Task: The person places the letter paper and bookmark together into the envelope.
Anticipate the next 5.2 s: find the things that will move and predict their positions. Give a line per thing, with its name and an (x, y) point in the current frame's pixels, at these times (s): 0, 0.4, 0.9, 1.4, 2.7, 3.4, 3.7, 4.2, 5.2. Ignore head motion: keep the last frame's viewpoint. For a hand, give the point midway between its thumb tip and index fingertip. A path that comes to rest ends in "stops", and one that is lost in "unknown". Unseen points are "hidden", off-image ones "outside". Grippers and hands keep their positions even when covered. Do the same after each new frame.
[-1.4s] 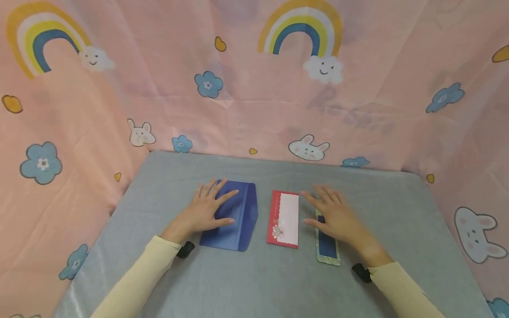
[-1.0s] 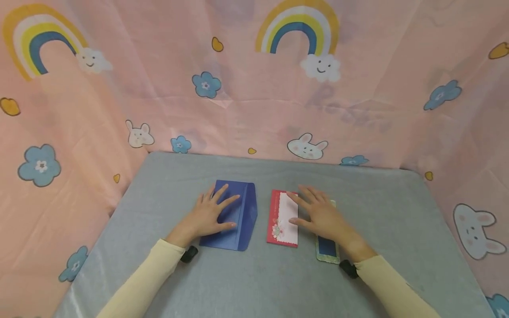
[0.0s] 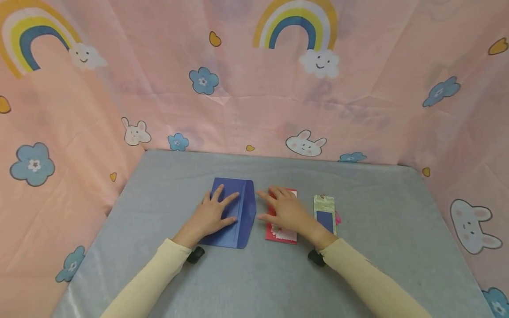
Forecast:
right hand: (264, 204) (257, 202) (254, 204) (253, 205) stops

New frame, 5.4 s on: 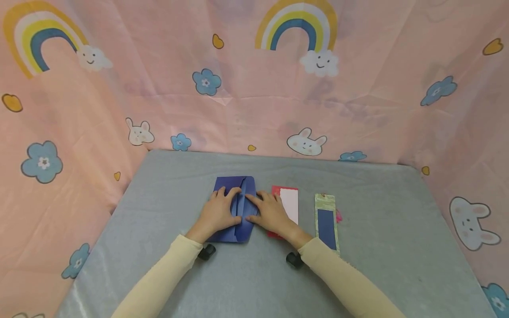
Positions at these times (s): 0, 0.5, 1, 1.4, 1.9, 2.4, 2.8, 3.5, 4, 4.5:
right hand: (253, 206) (267, 196) (295, 196) (301, 201) (300, 204) stops

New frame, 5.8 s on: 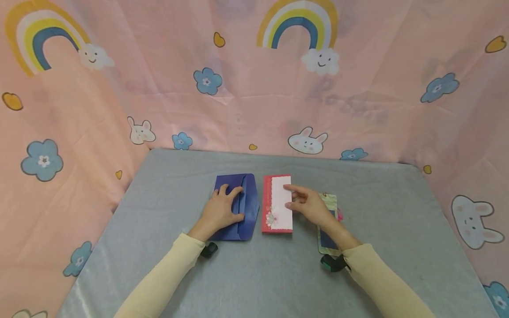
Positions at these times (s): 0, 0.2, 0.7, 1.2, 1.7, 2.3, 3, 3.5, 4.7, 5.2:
red and white letter paper: (278, 204) (275, 204) (265, 202) (260, 204) (260, 206) (259, 207) (254, 206) (251, 205) stops
right hand: (291, 195) (289, 194) (279, 193) (274, 195) (274, 197) (272, 197) (268, 196) (265, 196) stops

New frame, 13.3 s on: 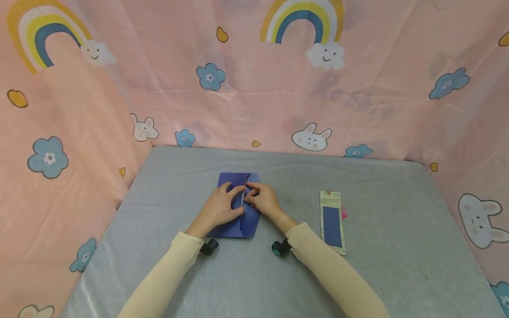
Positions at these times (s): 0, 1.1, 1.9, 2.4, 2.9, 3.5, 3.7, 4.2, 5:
right hand: (253, 190) (258, 189) (281, 189) (307, 194) (329, 197) (343, 202) (344, 204) (340, 208) (339, 207)

